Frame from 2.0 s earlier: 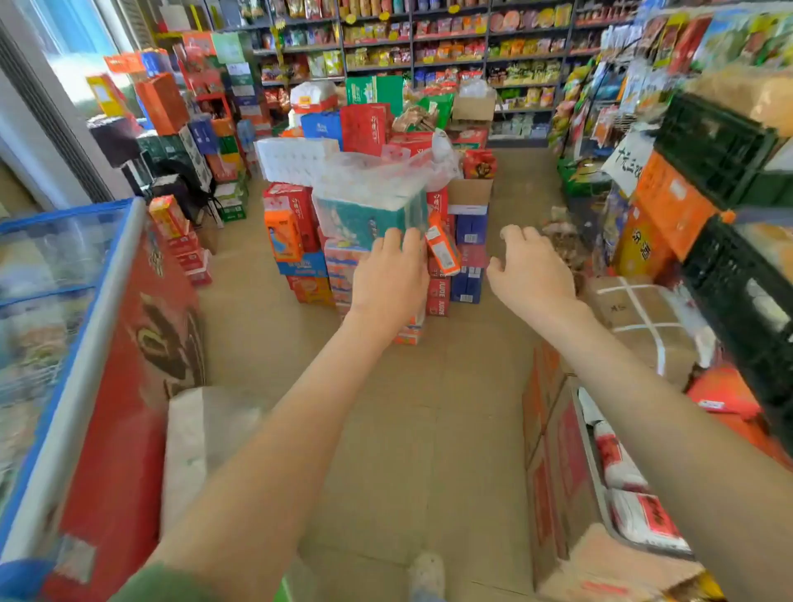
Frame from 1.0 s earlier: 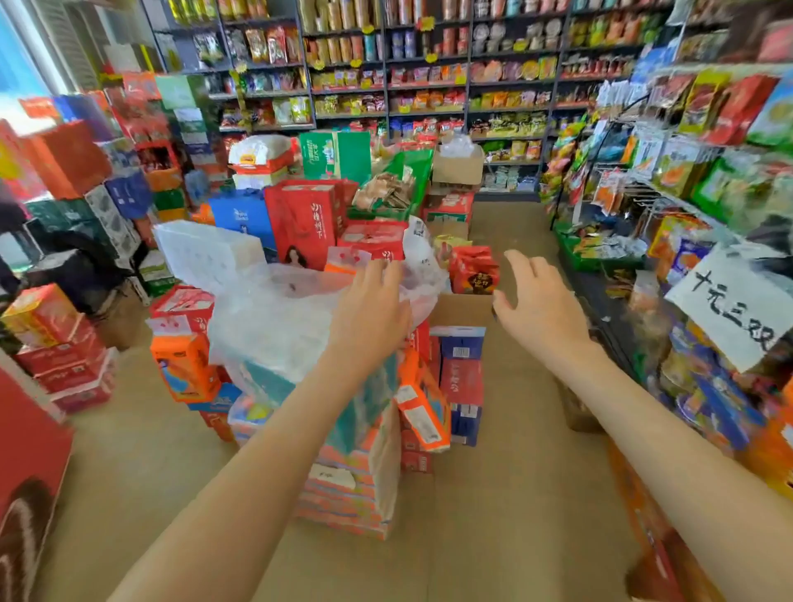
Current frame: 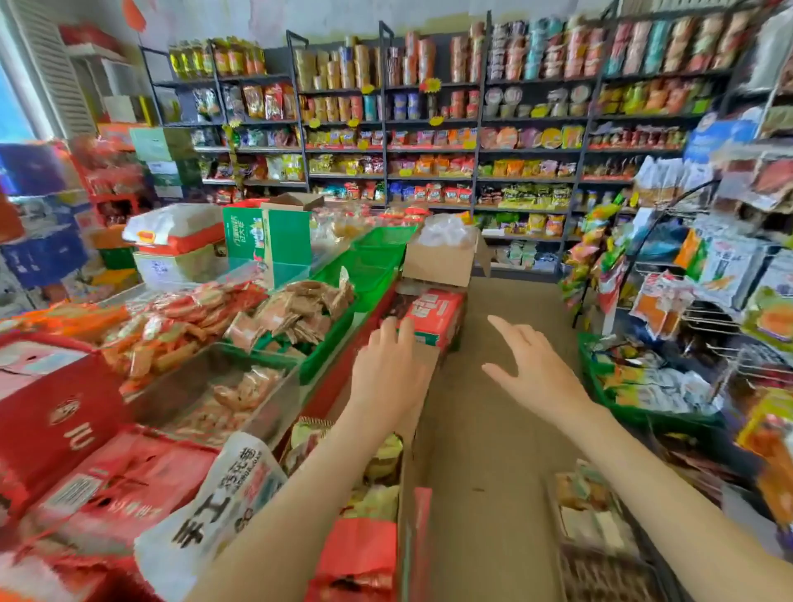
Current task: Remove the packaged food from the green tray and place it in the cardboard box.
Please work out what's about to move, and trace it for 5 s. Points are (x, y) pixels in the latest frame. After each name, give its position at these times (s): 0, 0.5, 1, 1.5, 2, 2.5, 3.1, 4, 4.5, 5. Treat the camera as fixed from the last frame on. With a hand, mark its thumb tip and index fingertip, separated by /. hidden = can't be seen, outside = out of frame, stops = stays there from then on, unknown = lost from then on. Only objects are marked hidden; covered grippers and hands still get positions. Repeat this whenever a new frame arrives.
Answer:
clear-wrapped round biscuit packet: hidden hidden hidden hidden (342, 302) (342, 301) (338, 297) (358, 291) (373, 290) (386, 295)
clear-wrapped round biscuit packet: hidden hidden hidden hidden hidden (349, 294) (355, 286) (364, 277) (374, 281) (394, 287)
left hand: (423, 354)/(407, 312) (383, 304)/(364, 287) (349, 282)/(334, 272) (348, 302)/(332, 296) (350, 318)/(342, 307) (345, 307)/(342, 299) (342, 296)/(334, 295) (356, 282)/(353, 287) (375, 286)/(369, 289) (385, 290)/(381, 297)
right hand: (482, 358)/(490, 308) (409, 303)/(401, 277) (375, 274)/(360, 257) (368, 287)/(341, 280) (363, 286)/(351, 290) (365, 290)/(350, 290) (365, 285)/(354, 280) (367, 271)/(363, 276) (379, 278)/(374, 287) (397, 285)/(393, 290)

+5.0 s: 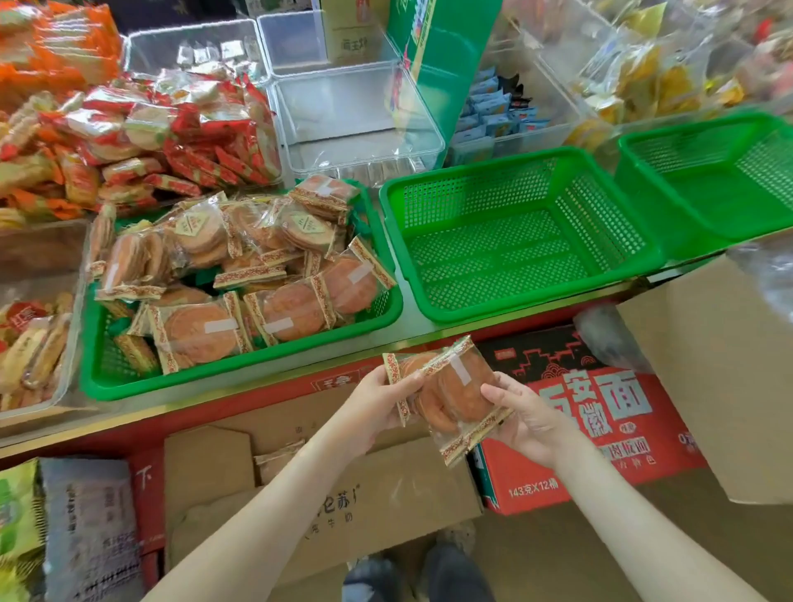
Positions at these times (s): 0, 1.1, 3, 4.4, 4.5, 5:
clear-wrapped round biscuit packet: (418, 387) (531, 382) (531, 382) hidden hidden hidden
clear-wrapped round biscuit packet: (461, 387) (562, 371) hidden hidden hidden hidden
clear-wrapped round biscuit packet: (279, 462) (279, 462) (571, 381) (579, 384) stops
clear-wrapped round biscuit packet: (291, 310) (291, 310) (291, 310) (328, 299) (369, 313) (526, 358)
clear-wrapped round biscuit packet: (353, 282) (353, 282) (353, 282) (401, 266) (444, 291) (631, 401)
left hand: (424, 375)/(420, 370) (381, 401)/(382, 391) (471, 417)/(484, 377) (319, 321)/(311, 308) (357, 332)/(352, 314) (515, 370)/(509, 364)
right hand: (475, 390)/(470, 379) (437, 396)/(433, 364) (589, 382)/(593, 381) (411, 272)/(419, 262) (453, 292)/(462, 285) (642, 404)/(638, 406)

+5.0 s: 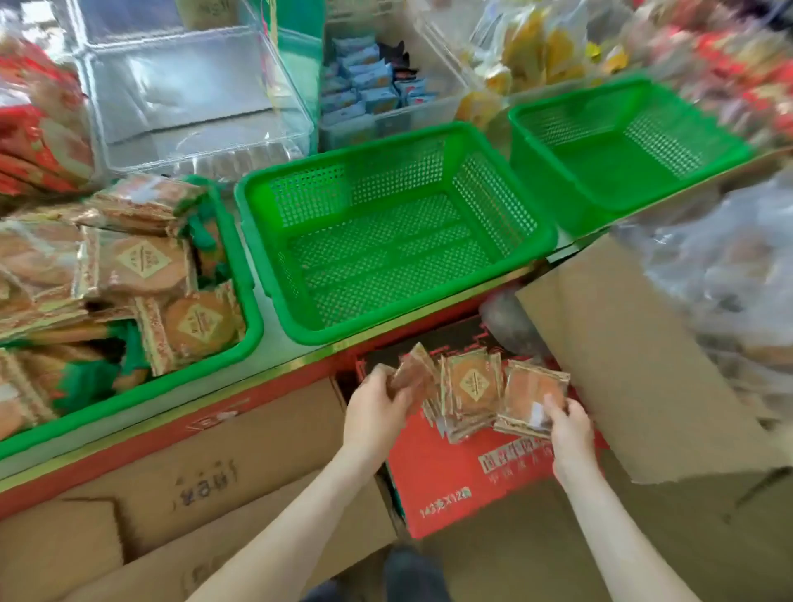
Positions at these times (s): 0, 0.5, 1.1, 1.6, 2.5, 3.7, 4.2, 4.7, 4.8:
clear-wrapped round biscuit packet: (413, 372) (423, 395) (433, 391) hidden hidden hidden hidden hidden hidden
clear-wrapped round biscuit packet: (533, 397) (528, 403) (479, 460) stops
clear-wrapped round biscuit packet: (15, 400) (15, 400) (15, 400) (23, 382) (123, 346) (449, 391) (435, 390) stops
clear-wrapped round biscuit packet: (139, 263) (139, 263) (139, 263) (139, 263) (247, 293) (535, 391) (535, 391) hidden hidden
clear-wrapped round biscuit packet: (196, 325) (196, 325) (196, 325) (196, 325) (196, 325) (196, 325) (196, 325) (203, 312) (204, 309)
left hand: (406, 385)/(400, 379) (416, 396)/(387, 378) (351, 376)/(356, 364) (2, 409)/outside (106, 366)/(69, 365) (435, 387)/(428, 355) (410, 398)/(405, 359) (110, 346)/(84, 287) (74, 352)/(46, 283)
right hand: (544, 397)/(542, 398) (529, 408)/(551, 381) (368, 353)/(370, 315) (128, 317)/(126, 227) (258, 280)/(236, 278) (497, 431)/(521, 426) (457, 423)/(484, 393) (163, 351)/(173, 271) (169, 347)/(177, 267)

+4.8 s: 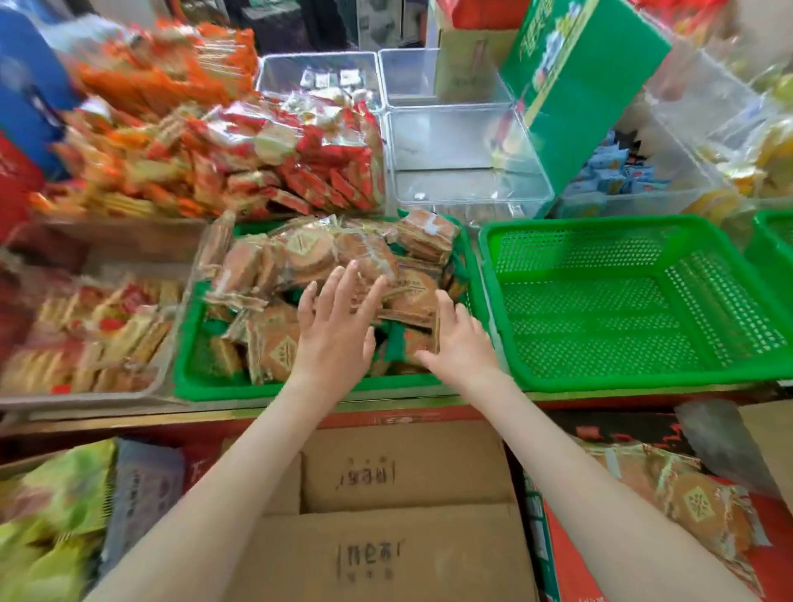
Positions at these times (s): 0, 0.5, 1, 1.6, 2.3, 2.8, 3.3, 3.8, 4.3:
clear-wrapped round biscuit packet: (449, 327) (466, 318) (549, 352) (698, 507) (734, 582) (705, 583) (703, 544) hidden hidden
clear-wrapped round biscuit packet: (368, 254) (365, 250) (479, 272) (605, 461) (669, 482) (674, 477) (674, 477) hidden hidden
left hand: (361, 332)/(371, 279) (344, 305)/(362, 265) (459, 286)/(444, 284) (589, 438)/(560, 431) (636, 449)/(609, 423) (625, 527)/(644, 475) (633, 517)/(640, 459) (612, 437)/(621, 411) (335, 280)/(328, 241)
right hand: (416, 349)/(440, 288) (491, 328)/(499, 275) (595, 352)/(596, 334) (748, 501)/(734, 497) (787, 570)/(775, 581) (667, 544)/(735, 533) (672, 532)/(738, 505) (648, 434)/(655, 398) (380, 301)/(393, 263)

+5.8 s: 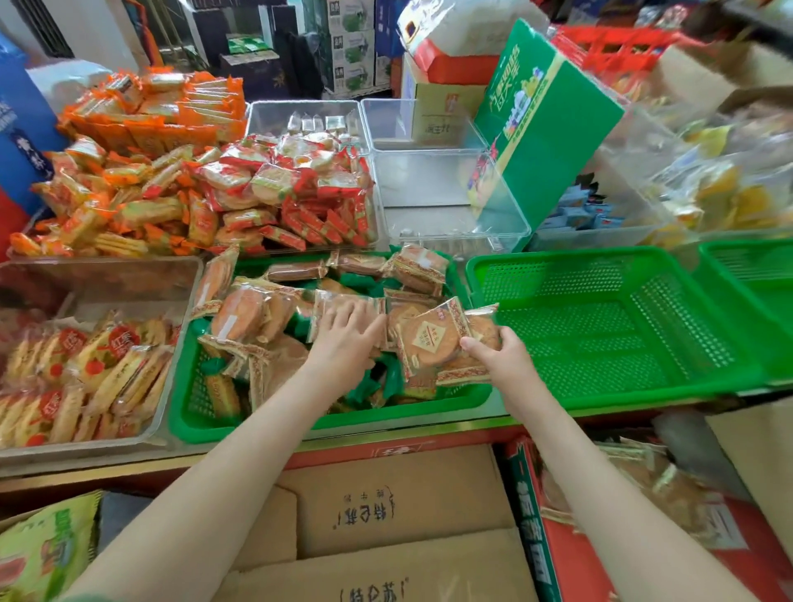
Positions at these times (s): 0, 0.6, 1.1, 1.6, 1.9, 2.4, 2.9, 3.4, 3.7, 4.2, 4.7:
clear-wrapped round biscuit packet: (430, 338) (506, 346) (576, 413) (642, 486) (664, 511) (719, 544) (719, 544) (719, 544) (719, 544) hidden hidden
clear-wrapped round biscuit packet: (477, 338) (553, 351) (609, 383) (687, 508) (718, 577) (723, 574) (731, 577) stops
clear-wrapped round biscuit packet: (341, 310) (424, 285) (530, 375) (604, 444) (625, 469) hidden hidden hidden hidden hidden hidden
bunch of wrapped round biscuit packets: (252, 315) (252, 315) (252, 315) (252, 315) (252, 315) (252, 315) (252, 315) (252, 315) (252, 315) (252, 315) (268, 307)
clear-wrapped round biscuit packet: (406, 310) (406, 310) (406, 310) (406, 310) (406, 310) (406, 310) (406, 310) (406, 310) (406, 310) (406, 310) (417, 326)
left hand: (365, 351)/(384, 302) (416, 293)/(409, 285) (564, 391)/(535, 365) (629, 470)/(607, 441) (658, 492)/(617, 449) (690, 505)/(667, 445) (685, 551)/(693, 500) (679, 527)/(686, 502) (607, 384)/(607, 370) (309, 369)/(292, 335) (274, 333)/(251, 292)
right hand: (459, 338)/(470, 331) (547, 352)/(537, 337) (612, 384)/(598, 369) (702, 503)/(695, 497) (741, 579)/(739, 572) (731, 572)/(789, 571) (693, 592)/(757, 564) (705, 572)/(733, 530) (647, 453)/(646, 417) (401, 367)/(428, 323) (408, 334)/(445, 326)

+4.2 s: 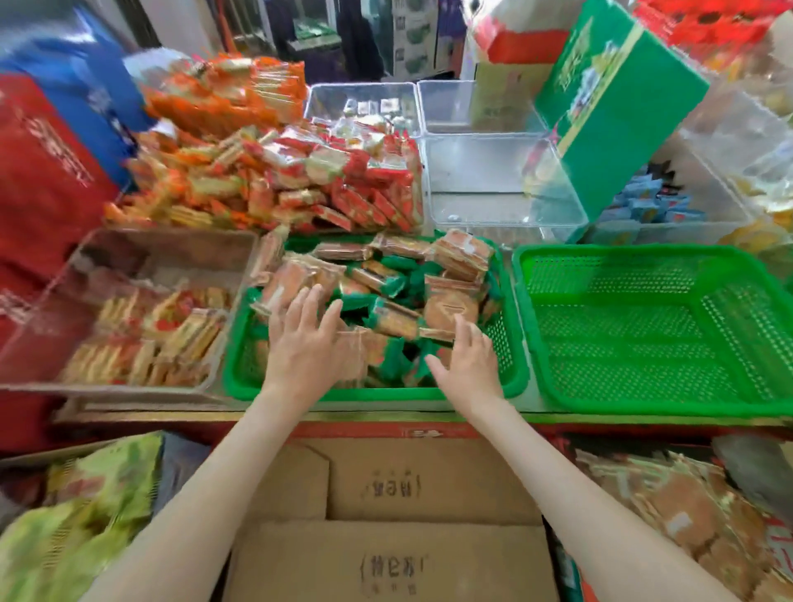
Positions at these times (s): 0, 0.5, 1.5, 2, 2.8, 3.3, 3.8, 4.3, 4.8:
bunch of wrapped round biscuit packets: (300, 281) (306, 283) (332, 254) (572, 418) (677, 504) (689, 507) hidden hidden hidden
clear-wrapped round biscuit packet: (450, 309) (449, 312) (426, 308) (622, 415) outside outside outside hidden hidden
left hand: (340, 344)/(326, 310) (309, 306)/(291, 267) (328, 276)/(306, 259) (591, 428)/(568, 416) (672, 580)/(692, 517) (701, 575)/(708, 520) (666, 501)/(666, 460) (396, 343)/(406, 302) (345, 355)/(323, 323)
right hand: (428, 350)/(459, 309) (439, 318)/(478, 314) (442, 325)/(435, 312) (607, 438)/(583, 413) (776, 577)/outside (784, 567)/outside (732, 495)/(745, 464) (458, 357)/(467, 308) (379, 349)/(382, 306)

